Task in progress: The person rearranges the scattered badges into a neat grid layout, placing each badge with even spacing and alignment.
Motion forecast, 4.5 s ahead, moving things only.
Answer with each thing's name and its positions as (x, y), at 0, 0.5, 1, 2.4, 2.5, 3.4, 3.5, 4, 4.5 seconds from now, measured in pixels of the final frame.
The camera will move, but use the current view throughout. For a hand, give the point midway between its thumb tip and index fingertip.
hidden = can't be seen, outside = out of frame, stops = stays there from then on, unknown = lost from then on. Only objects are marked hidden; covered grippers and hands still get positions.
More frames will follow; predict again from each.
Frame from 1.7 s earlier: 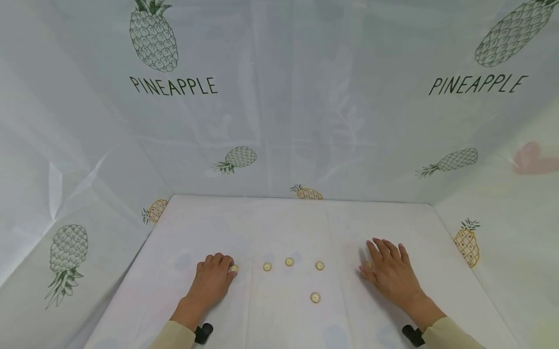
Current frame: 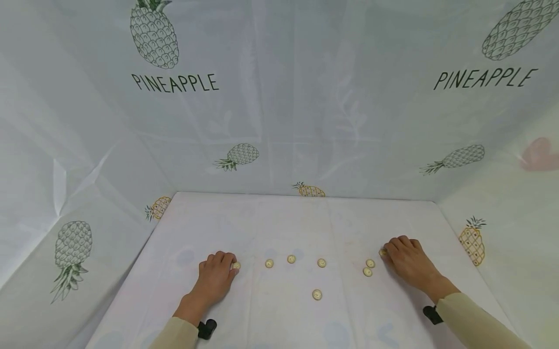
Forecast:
small round gold badge: (383, 253) (381, 252) (381, 253) (370, 242) (367, 241) (336, 225) (333, 224) (325, 223) (326, 222)
right hand: (391, 257) (391, 257) (391, 257) (378, 243) (376, 242) (342, 227) (340, 226) (332, 226) (332, 225)

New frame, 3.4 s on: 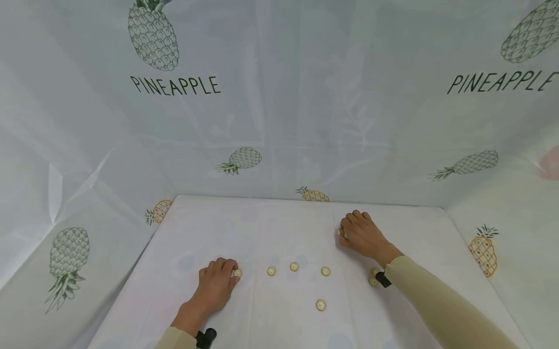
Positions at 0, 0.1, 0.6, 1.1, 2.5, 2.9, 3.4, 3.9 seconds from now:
small round gold badge: (341, 232) (338, 231) (330, 229) stops
right hand: (347, 233) (344, 233) (337, 232) (337, 231) (349, 232) (379, 243) (414, 258) (414, 271)

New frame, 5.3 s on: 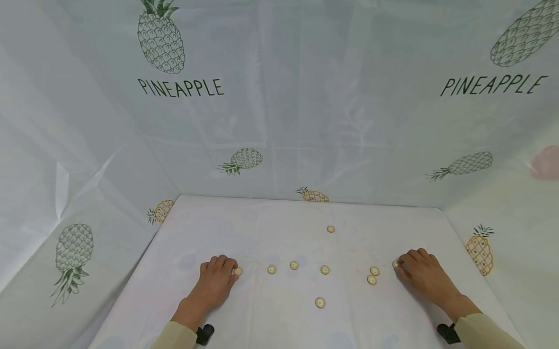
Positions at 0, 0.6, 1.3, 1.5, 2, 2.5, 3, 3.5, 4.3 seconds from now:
small round gold badge: (396, 265) (396, 264) (396, 265) (395, 264) (395, 265) (393, 265) (392, 263) (387, 257) (360, 240)
right hand: (404, 270) (403, 269) (403, 272) (403, 271) (403, 271) (403, 271) (403, 268) (397, 262) (368, 244)

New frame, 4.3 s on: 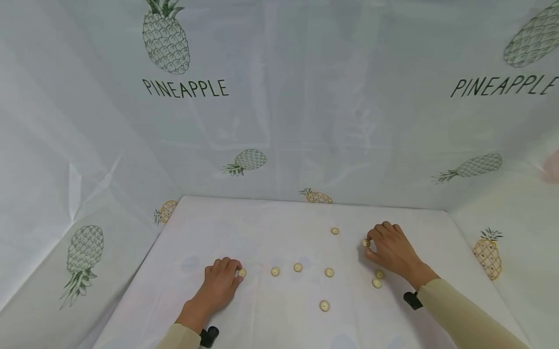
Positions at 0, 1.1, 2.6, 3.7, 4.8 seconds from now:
small round gold badge: (366, 242) (317, 229) stops
right hand: (374, 246) (325, 233) (322, 233) (326, 231) (393, 273)

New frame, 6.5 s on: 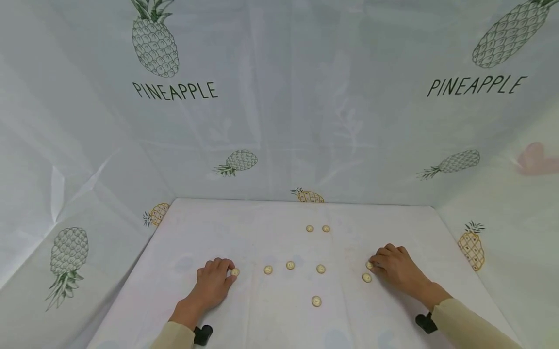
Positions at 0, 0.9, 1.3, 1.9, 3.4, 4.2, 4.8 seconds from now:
small round gold badge: (369, 265) (367, 257) (363, 252) (352, 245) (292, 225) stops
right hand: (376, 270) (376, 260) (372, 255) (360, 248) (297, 228) stops

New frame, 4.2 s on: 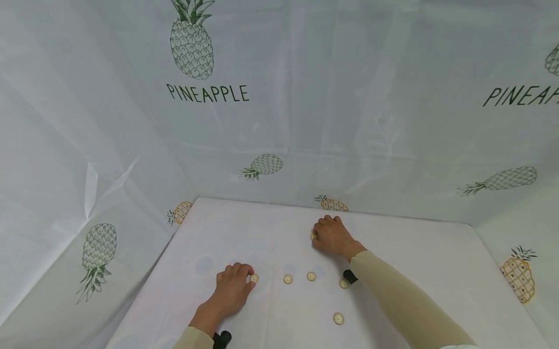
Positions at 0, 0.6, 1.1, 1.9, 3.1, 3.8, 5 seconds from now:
right hand: (318, 239) (318, 240) (318, 239) (318, 241) (393, 271) (405, 305) (398, 302)

